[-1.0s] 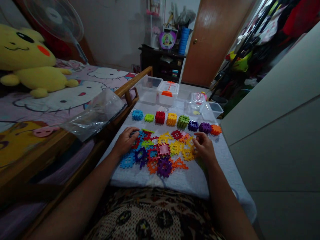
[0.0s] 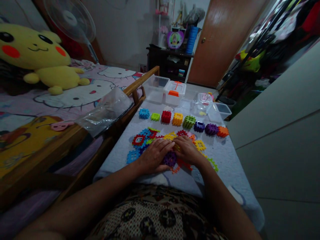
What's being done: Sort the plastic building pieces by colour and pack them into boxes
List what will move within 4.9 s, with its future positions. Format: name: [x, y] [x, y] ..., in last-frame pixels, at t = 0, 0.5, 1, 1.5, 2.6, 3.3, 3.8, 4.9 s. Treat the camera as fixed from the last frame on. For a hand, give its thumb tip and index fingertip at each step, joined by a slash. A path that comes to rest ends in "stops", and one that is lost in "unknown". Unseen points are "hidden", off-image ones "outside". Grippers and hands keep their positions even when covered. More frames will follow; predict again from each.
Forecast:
red square piece with pink panel: hidden hidden hidden [180, 143] [181, 142] [177, 127] [166, 112] [166, 113]
red round gear piece: [182, 134] [182, 134] [182, 134] [181, 133] [179, 141] hidden hidden hidden
left hand: [171, 169]/[175, 144] [171, 167]/[172, 140] [143, 126]/[145, 125] [142, 127]/[144, 125] [143, 128]/[144, 126] [144, 128]/[145, 126] [143, 128]/[145, 127] [145, 130]/[145, 126]
right hand: [175, 150]/[170, 145] [177, 145]/[174, 144] [184, 146]/[181, 144] [182, 135]/[186, 135] [177, 145]/[182, 141] [175, 132]/[178, 125] [165, 117]/[166, 110] [169, 128]/[165, 128]

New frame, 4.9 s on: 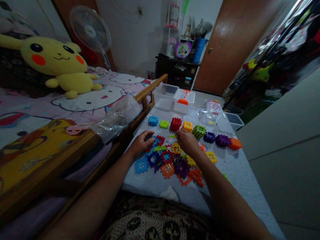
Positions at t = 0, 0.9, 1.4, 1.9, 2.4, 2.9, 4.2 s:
light blue round gear piece: [155, 140] [155, 140] [155, 140] [158, 137] [180, 146] [190, 145] [190, 145]
left hand: [155, 139]/[155, 134] [152, 147]/[150, 138] [154, 145]/[152, 136] [155, 143]/[154, 134] [174, 148]/[174, 148] [183, 147]/[182, 150] [164, 141]/[164, 138]
right hand: [179, 137]/[175, 137] [205, 148]/[204, 148] stops

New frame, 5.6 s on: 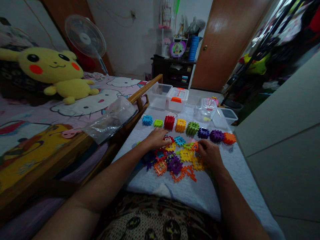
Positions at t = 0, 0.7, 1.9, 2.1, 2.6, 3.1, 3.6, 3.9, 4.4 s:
red square piece with white window: [168, 140] [158, 132] [161, 134] [162, 129] [170, 117] stops
light blue round gear piece: [179, 141] [179, 141] [179, 141] [179, 141] [179, 141] [179, 141] [179, 141] [180, 140] [165, 135]
left hand: [170, 141]/[168, 135] [157, 135]/[161, 128] [159, 138]/[161, 133] [161, 135]/[164, 128] [168, 123]/[172, 116] [167, 125]/[174, 115] [179, 144]/[182, 135] [180, 145]/[178, 138] [162, 140]/[166, 133]

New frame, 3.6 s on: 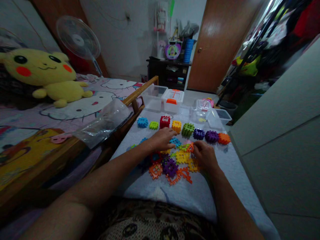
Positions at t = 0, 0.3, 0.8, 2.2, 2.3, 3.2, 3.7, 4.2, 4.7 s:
light blue round gear piece: [175, 142] [176, 141] [160, 137] [157, 139] [157, 139] [160, 138] [159, 139] [143, 120] [144, 120]
small light blue piece: hidden [145, 143] hidden [143, 141] [143, 140] [158, 137] [158, 138] [142, 119] [143, 120]
left hand: [175, 146]/[177, 137] [176, 147]/[174, 140] [157, 143]/[162, 135] [142, 146]/[143, 139] [143, 145]/[144, 136] [157, 143]/[162, 136] [157, 145]/[160, 138] [139, 123]/[144, 116] [140, 126]/[146, 116]

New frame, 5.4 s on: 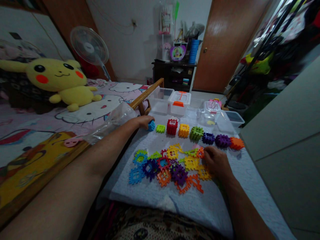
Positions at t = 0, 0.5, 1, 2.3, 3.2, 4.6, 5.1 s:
lime green gear piece: [141, 157] [141, 157] hidden [150, 144] [157, 150] [162, 143] [170, 145]
light blue square frame piece: [136, 175] [136, 175] [140, 172] [138, 165] stops
left hand: [146, 128]/[154, 122] [148, 131]/[155, 121] [140, 187]/[149, 154] [150, 144]/[152, 142] [153, 157]/[160, 146] [165, 148]/[165, 141] [174, 149]/[172, 143]
right hand: [205, 152]/[203, 153] [205, 152]/[203, 153] [204, 153]/[202, 153] [197, 157]/[193, 156] [192, 166]/[187, 157] [187, 157]/[186, 156] [187, 157]/[188, 159]

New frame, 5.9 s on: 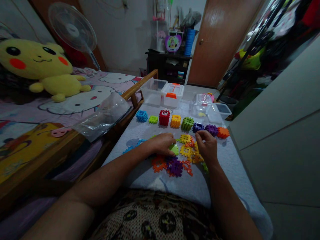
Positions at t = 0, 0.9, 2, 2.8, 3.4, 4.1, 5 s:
lime green gear piece: [174, 149] [176, 150] [155, 117] stops
olive green square frame piece: [205, 167] [205, 167] [205, 167] [205, 167] [212, 167] [177, 140] [173, 142]
light blue square frame piece: [130, 153] [130, 153] [130, 153] [130, 153] [138, 149] [145, 139] [143, 138]
left hand: [174, 157]/[175, 149] [172, 156]/[174, 148] [153, 122]/[156, 116] [153, 122]/[158, 111] [141, 163]/[144, 140] [146, 142]/[149, 138] [140, 141]/[143, 131]
right hand: [197, 135]/[196, 136] [196, 135]/[194, 137] [197, 136]/[196, 138] [210, 131]/[209, 133] [207, 172]/[210, 163] [182, 144]/[178, 144] [175, 143]/[174, 139]

